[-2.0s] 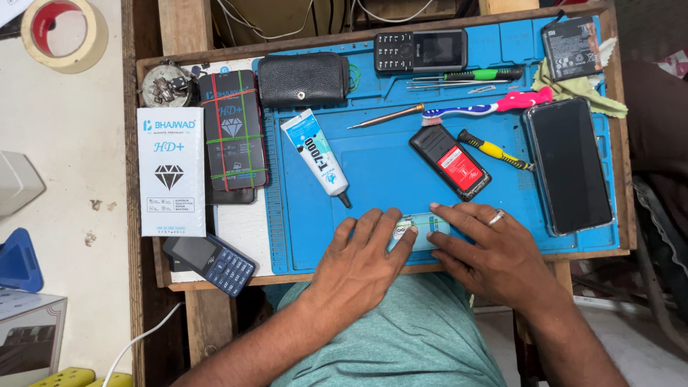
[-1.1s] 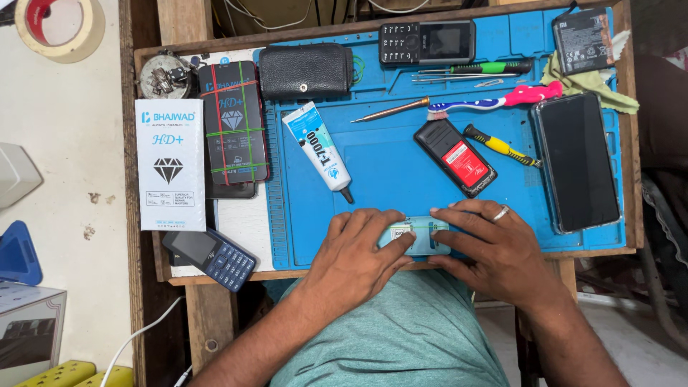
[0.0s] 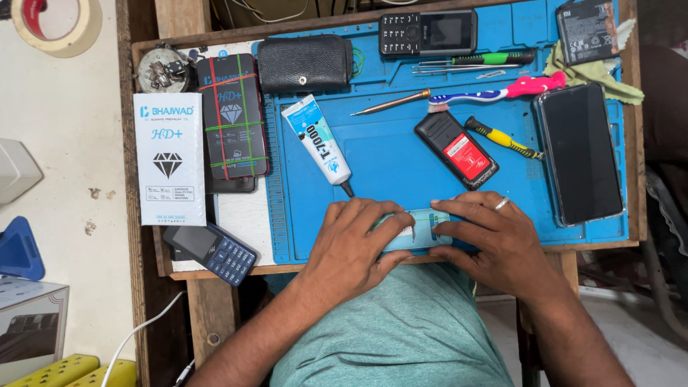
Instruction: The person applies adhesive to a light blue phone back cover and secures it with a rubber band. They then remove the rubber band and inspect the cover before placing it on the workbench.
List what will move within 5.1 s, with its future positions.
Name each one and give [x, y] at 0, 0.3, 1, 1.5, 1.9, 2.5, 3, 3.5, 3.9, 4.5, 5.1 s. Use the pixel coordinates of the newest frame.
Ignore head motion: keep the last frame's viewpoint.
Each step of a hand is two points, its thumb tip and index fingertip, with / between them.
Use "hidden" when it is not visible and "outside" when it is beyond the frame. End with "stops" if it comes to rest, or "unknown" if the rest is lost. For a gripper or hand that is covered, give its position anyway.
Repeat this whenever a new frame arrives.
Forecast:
light blue phone with green rubber band: [410, 230] [410, 229] [410, 229] [410, 228] [410, 226] [410, 226] [409, 216] [415, 223] [407, 220] stops
left hand: [408, 263]/[410, 225] [408, 262]/[413, 218] [406, 260]/[413, 206] [403, 262]/[404, 220] [401, 257]/[399, 224] [400, 254]/[399, 210] [387, 223]/[379, 181] [396, 236]/[385, 185] [395, 250]/[383, 211] [399, 244]/[407, 219] [401, 244]/[406, 221]
right hand: [432, 255]/[440, 233] [431, 255]/[439, 232] [431, 255]/[439, 231] [431, 250]/[437, 226] [433, 248]/[438, 224] [433, 250]/[436, 222] [440, 241]/[445, 190] [437, 250]/[442, 199] [430, 242]/[431, 201] [430, 240]/[432, 211] [428, 247]/[430, 210]

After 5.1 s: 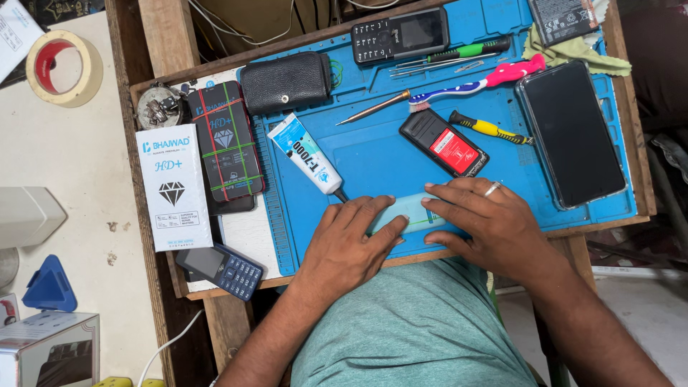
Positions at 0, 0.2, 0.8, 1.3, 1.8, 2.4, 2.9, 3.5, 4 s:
light blue phone with green rubber band: [405, 215] [405, 216] [399, 216] [399, 215] [401, 214] [402, 215] [403, 220] [423, 230] [425, 232]
left hand: [401, 242]/[404, 218] [401, 242]/[403, 217] [399, 242]/[400, 217] [401, 241]/[403, 215] [395, 248]/[392, 221] [398, 244]/[395, 209] [401, 246]/[378, 214] [414, 240]/[401, 189] [417, 231]/[410, 184]
right hand: [428, 241]/[426, 204] [426, 237]/[423, 204] [424, 234]/[422, 203] [424, 234]/[422, 203] [442, 221]/[443, 202] [449, 219]/[447, 214] [453, 222]/[459, 193] [449, 224]/[443, 185] [444, 225]/[435, 190]

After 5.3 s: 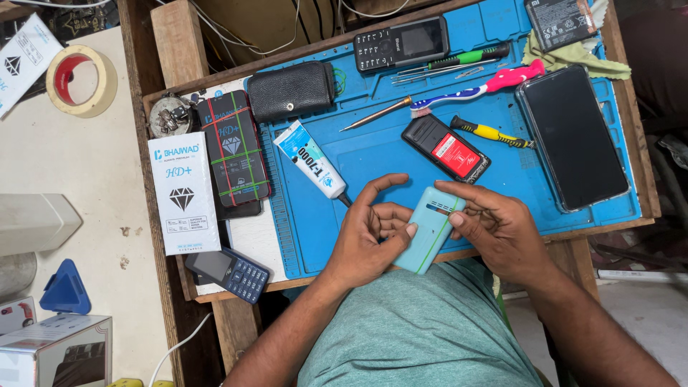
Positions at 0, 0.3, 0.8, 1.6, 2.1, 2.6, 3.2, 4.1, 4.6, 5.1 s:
light blue phone with green rubber band: [428, 231] [425, 233] [418, 222] [415, 220] [414, 222] [413, 220] [414, 222] [426, 222] stops
left hand: [412, 228]/[404, 178] [421, 232]/[410, 181] [413, 219]/[398, 177] [405, 221]/[396, 183] [408, 225]/[391, 193] [409, 225]/[396, 183] [409, 228]/[415, 196] [409, 222]/[414, 209] [407, 222]/[410, 210] [409, 225]/[407, 218]
right hand: [451, 218]/[439, 187] [447, 221]/[435, 189] [416, 283]/[441, 173] [415, 278]/[436, 174] [414, 276]/[434, 176] [415, 274]/[433, 175] [414, 275]/[431, 176] [422, 238]/[429, 173] [424, 226]/[426, 180] [424, 227]/[430, 183]

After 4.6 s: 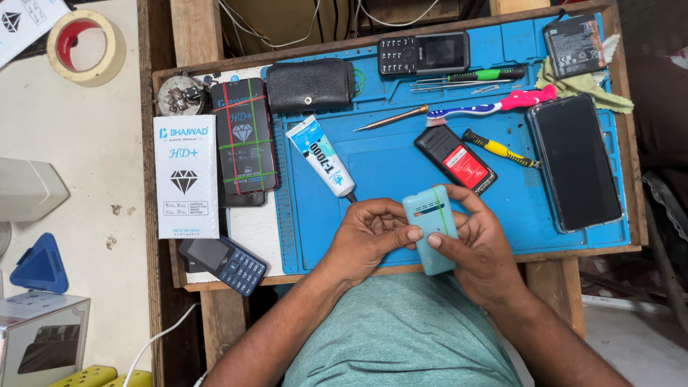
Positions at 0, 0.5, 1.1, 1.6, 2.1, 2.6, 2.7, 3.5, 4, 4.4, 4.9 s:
light blue phone with green rubber band: [433, 229] [433, 232] [430, 230] [426, 226] [425, 228] [425, 228] [424, 228] [422, 229] [416, 233] stops
left hand: [415, 230]/[419, 219] [417, 233]/[415, 226] [416, 226]/[417, 217] [414, 218]/[417, 215] [413, 219]/[415, 218] [415, 223]/[418, 218] [418, 225]/[419, 220] [416, 227]/[417, 222] [419, 222]/[418, 224] [416, 225]/[412, 232] [417, 225]/[411, 230]
right hand: [432, 236]/[435, 191] [430, 236]/[438, 195] [430, 234]/[445, 197] [432, 235]/[453, 196] [431, 235]/[450, 202] [431, 235]/[446, 202] [432, 235]/[445, 201] [441, 232]/[449, 215] [432, 238]/[439, 221] stops

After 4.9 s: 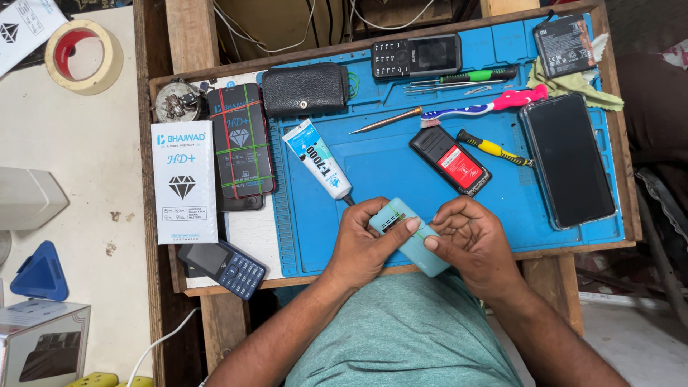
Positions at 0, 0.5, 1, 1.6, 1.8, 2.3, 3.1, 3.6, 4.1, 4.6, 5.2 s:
light blue phone with green rubber band: [412, 236] [417, 231] [415, 230] [414, 239] [414, 243] [422, 234] [419, 234] [433, 225] [432, 241] [427, 242] [430, 248]
left hand: [415, 224]/[409, 230] [416, 234]/[417, 222] [417, 238]/[421, 218] [414, 236]/[426, 214] [417, 240]/[430, 219] [411, 239]/[417, 227] [414, 233]/[415, 234] [416, 238]/[421, 221] [421, 256]/[421, 242] stops
right hand: [430, 240]/[436, 222] [435, 236]/[442, 222] [436, 236]/[440, 221] [424, 313]/[433, 188] [413, 306]/[427, 185] [416, 289]/[442, 183] [412, 286]/[438, 187] [416, 282]/[460, 178] [439, 240]/[440, 195] [431, 245]/[440, 195] [430, 251]/[450, 192]

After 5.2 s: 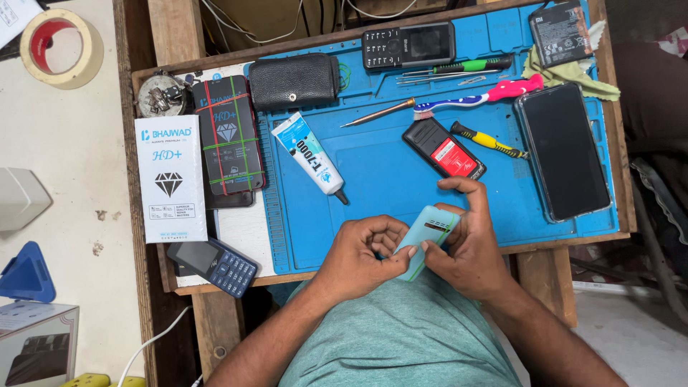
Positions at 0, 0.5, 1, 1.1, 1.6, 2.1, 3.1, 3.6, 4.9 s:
light blue phone with green rubber band: [423, 243] [421, 242] [412, 247] [412, 247] [410, 248] [412, 248] [410, 252] [404, 244] [394, 229]
left hand: [413, 254]/[414, 240] [409, 253]/[412, 241] [405, 248]/[409, 240] [405, 250]/[409, 240] [404, 253]/[410, 243] [410, 258]/[409, 242] [408, 257]/[402, 251] [402, 241]/[402, 221] [392, 230]/[384, 193]
right hand: [423, 245]/[442, 186] [433, 230]/[435, 197] [436, 221]/[427, 208] [435, 222]/[426, 208] [433, 223]/[426, 211] [437, 222]/[429, 209] [434, 226]/[425, 215] [430, 228]/[421, 205] [408, 253]/[410, 214]

